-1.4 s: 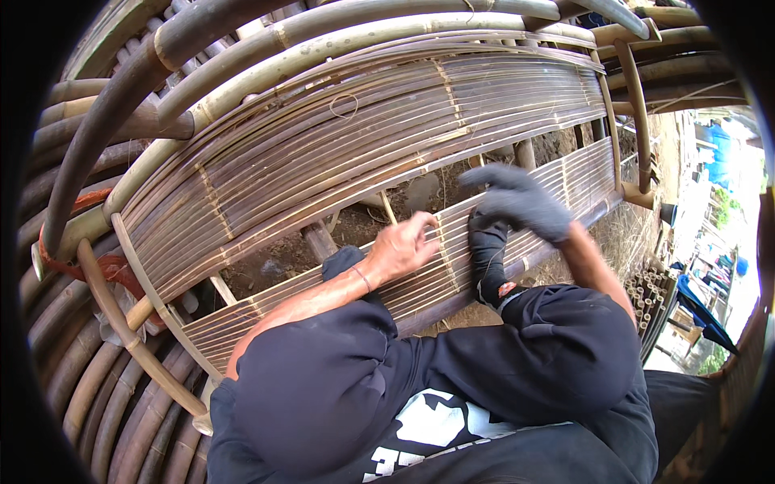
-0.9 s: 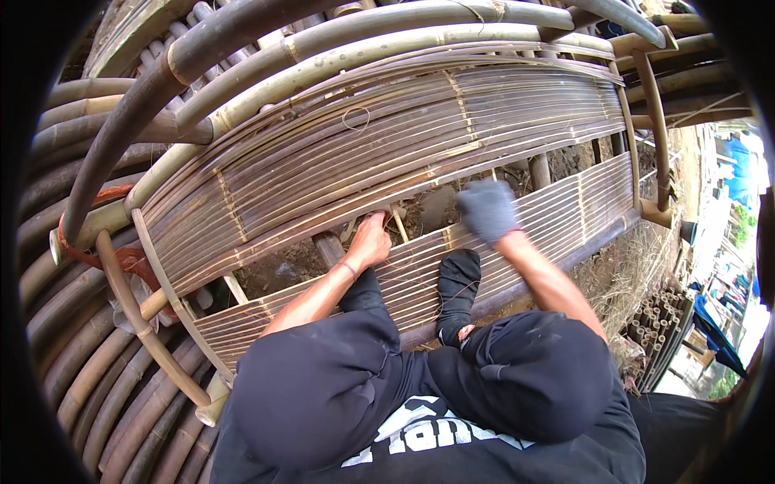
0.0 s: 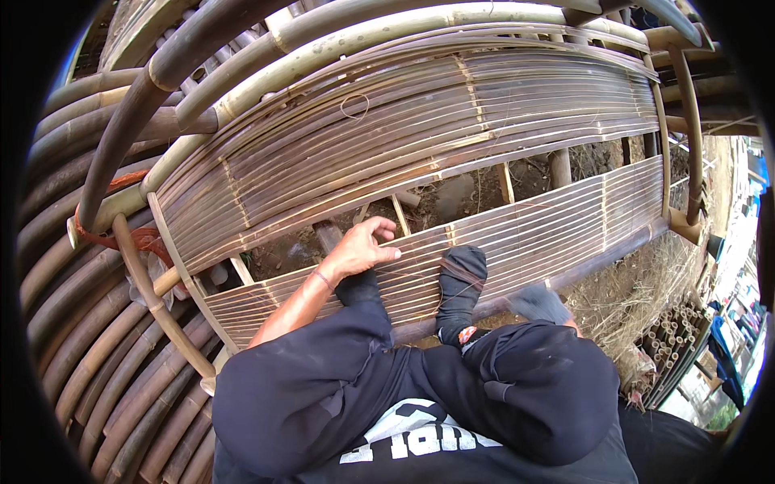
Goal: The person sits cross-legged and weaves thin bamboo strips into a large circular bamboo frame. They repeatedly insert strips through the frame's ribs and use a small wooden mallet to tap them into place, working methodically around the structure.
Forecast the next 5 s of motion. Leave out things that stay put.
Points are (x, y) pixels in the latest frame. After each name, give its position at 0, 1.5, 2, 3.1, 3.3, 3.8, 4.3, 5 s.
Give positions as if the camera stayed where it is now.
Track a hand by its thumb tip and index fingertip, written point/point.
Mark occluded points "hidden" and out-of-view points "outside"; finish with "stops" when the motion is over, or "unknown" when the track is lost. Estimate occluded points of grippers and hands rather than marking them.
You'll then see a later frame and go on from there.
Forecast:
thin brown binding strip: (458, 271) (420, 239) (438, 294) hidden hidden hidden hidden hidden
left hand: (395, 246)/(391, 227) (405, 240)/(400, 242) (399, 243)/(398, 239) (247, 300)/(251, 287) (260, 293)/(264, 282) (263, 288)/(260, 284) (265, 292)/(263, 287) (255, 287)/(252, 277)
right hand: (513, 307)/(519, 310) (432, 239)/(452, 247) (435, 268)/(441, 270) (493, 191)/(489, 175) (399, 179)/(392, 159) (277, 283)/(276, 268) (284, 276)/(283, 261) (262, 318)/(266, 307)

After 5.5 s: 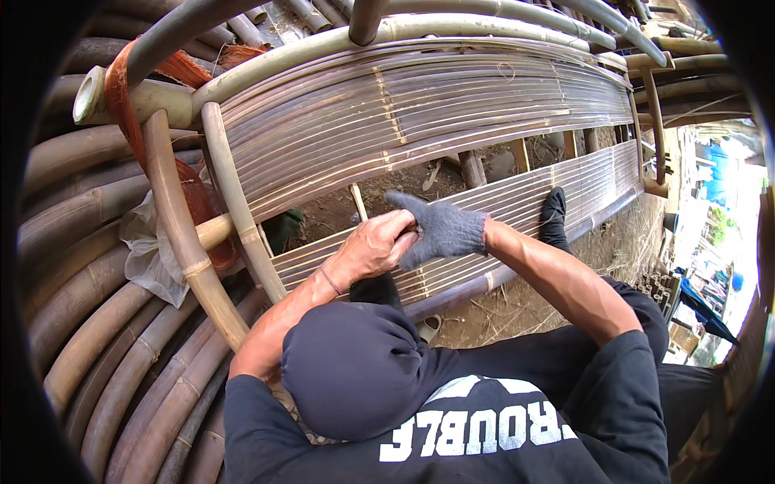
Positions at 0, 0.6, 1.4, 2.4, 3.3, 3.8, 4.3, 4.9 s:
thin brown binding strip: hidden hidden (360, 210) (444, 236) (424, 235) (393, 240) (433, 234) (405, 250)
left hand: (412, 237)/(410, 229) (335, 230)/(332, 239) (352, 212)/(351, 218) (349, 219)/(358, 224) (365, 245)/(360, 221) (370, 246)/(364, 233) (376, 254)/(364, 229) (379, 250)/(362, 226)
right hand: (404, 257)/(397, 207) (508, 113)/(511, 110) (374, 213)/(364, 206) (624, 258)/(625, 265) (463, 238)/(460, 207) (402, 238)/(413, 234) (394, 205)/(405, 207) (419, 247)/(429, 252)

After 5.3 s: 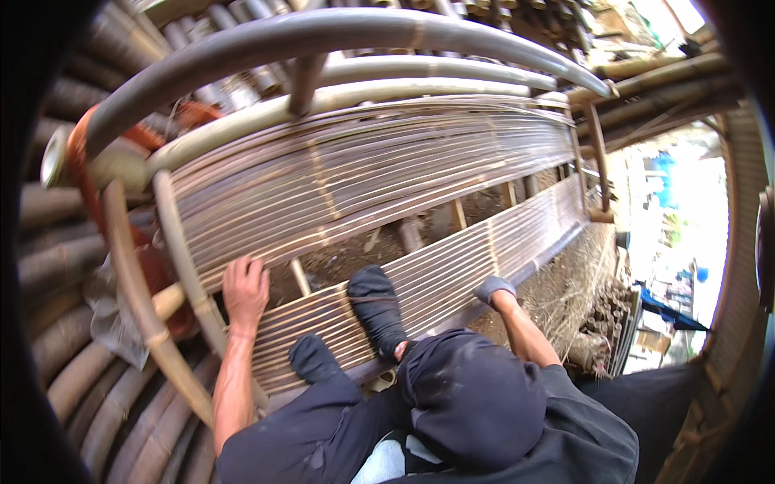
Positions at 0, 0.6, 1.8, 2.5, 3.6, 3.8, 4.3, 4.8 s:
long thin bamboo slat: (454, 195) (471, 201) (426, 248) (455, 232) stops
thin brown binding strip: (373, 300) (373, 300) (373, 300) (335, 303) (305, 279) (300, 282) (351, 306) (365, 309)
left hand: (266, 272)/(259, 261) (259, 278)/(254, 269) (290, 304)/(281, 300) (290, 307)/(279, 310) (291, 286)/(288, 279) (287, 286)/(285, 286) (293, 295)/(293, 289) (305, 307)/(291, 301)
right hand: (474, 280)/(478, 281) (430, 217)/(430, 213) (440, 246)/(445, 240) (343, 321)/(349, 313) (310, 283)/(315, 283) (313, 287)/(306, 280) (477, 317)/(476, 309) (396, 288)/(401, 264)

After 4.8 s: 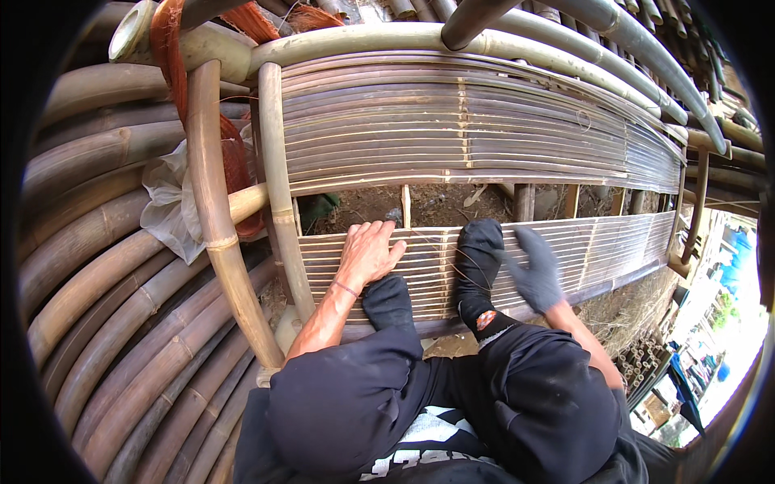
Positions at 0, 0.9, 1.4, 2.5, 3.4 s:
thin brown binding strip: (466, 266) (432, 243) hidden hidden hidden
left hand: (404, 243)/(389, 233) (403, 251)/(400, 229) (413, 229)/(399, 231) (479, 138)/(460, 121) (596, 244)/(589, 230)
right hand: (505, 257)/(517, 235) (441, 242)/(457, 244) (443, 253)/(453, 266) (571, 242)/(575, 237) (654, 259)/(650, 253)

